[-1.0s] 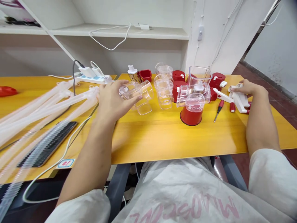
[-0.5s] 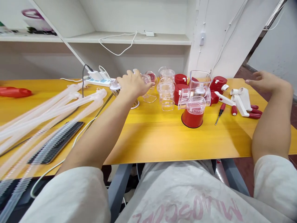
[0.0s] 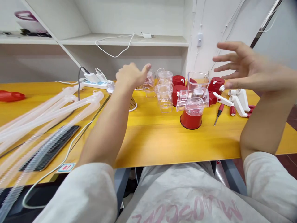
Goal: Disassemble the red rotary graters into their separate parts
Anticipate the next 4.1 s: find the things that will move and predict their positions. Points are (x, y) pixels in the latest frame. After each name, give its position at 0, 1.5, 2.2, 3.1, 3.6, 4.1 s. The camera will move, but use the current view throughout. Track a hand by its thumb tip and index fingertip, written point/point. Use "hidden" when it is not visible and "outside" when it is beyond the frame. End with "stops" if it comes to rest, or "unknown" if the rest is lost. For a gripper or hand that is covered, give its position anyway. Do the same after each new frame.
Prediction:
clear plastic grater housing: (194, 94) (198, 100) (198, 102) (192, 106) (159, 106) (137, 105)
red grater suction base: (192, 118) (191, 128) (191, 128) stops
left hand: (152, 62)/(137, 64) (201, 131)/(193, 112) (199, 135)/(190, 105) (175, 128)/(168, 91) unknown
right hand: (222, 88)/(217, 46) (198, 116)/(203, 83) (212, 112)/(198, 93) (211, 116)/(201, 95) (197, 110)/(192, 100) (195, 113)/(189, 105)

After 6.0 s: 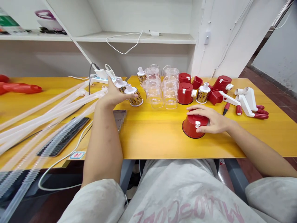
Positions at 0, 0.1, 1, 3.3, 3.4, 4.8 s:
metal grater drum with white cap: (134, 96) hidden hidden (141, 91) stops
metal grater drum with white cap: (122, 86) hidden hidden (143, 80) stops
metal grater drum with white cap: (203, 94) (203, 94) (202, 94) (132, 82) stops
right hand: (196, 132)/(187, 115) (195, 132)/(187, 115) (203, 91)/(202, 81) (205, 93)/(200, 80) (199, 105)/(192, 90) unknown

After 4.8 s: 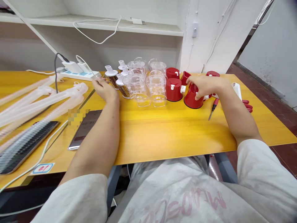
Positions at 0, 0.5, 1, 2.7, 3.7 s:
red plastic food pusher: (208, 93) (208, 93) (209, 88) (212, 79) (208, 87)
left hand: (95, 78)/(103, 80) (96, 79)/(103, 80) (95, 80)/(102, 80) (109, 72)/(102, 72) (101, 71)/(94, 72)

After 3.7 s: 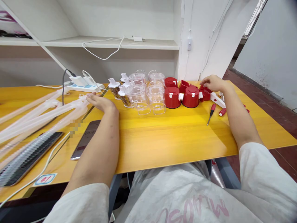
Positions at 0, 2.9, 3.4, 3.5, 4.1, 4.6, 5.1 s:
red plastic food pusher: hidden hidden (189, 64) (189, 65) (181, 81) (181, 88) (181, 88)
right hand: (205, 86)/(200, 85) (221, 65)/(218, 62) (188, 80)/(189, 42) (189, 81)/(190, 44) (180, 86)/(182, 75) (186, 87)/(187, 77) unknown

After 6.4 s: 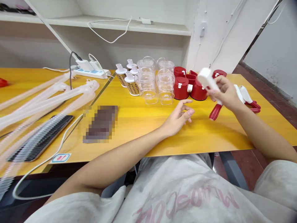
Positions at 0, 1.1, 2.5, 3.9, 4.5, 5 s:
white crank handle with red grip: (211, 87) (188, 103) (169, 120) (178, 114) (178, 110) (183, 115)
left hand: (195, 110)/(193, 104) (178, 90)/(178, 94) (173, 103)/(175, 96) (180, 120)/(179, 112) (179, 116)/(179, 108) (182, 129)/(184, 111)
right hand: (209, 92)/(214, 85) (191, 111)/(189, 105) (185, 121)/(179, 117) (188, 112)/(189, 112) (187, 109)/(187, 109) (187, 109)/(190, 109)

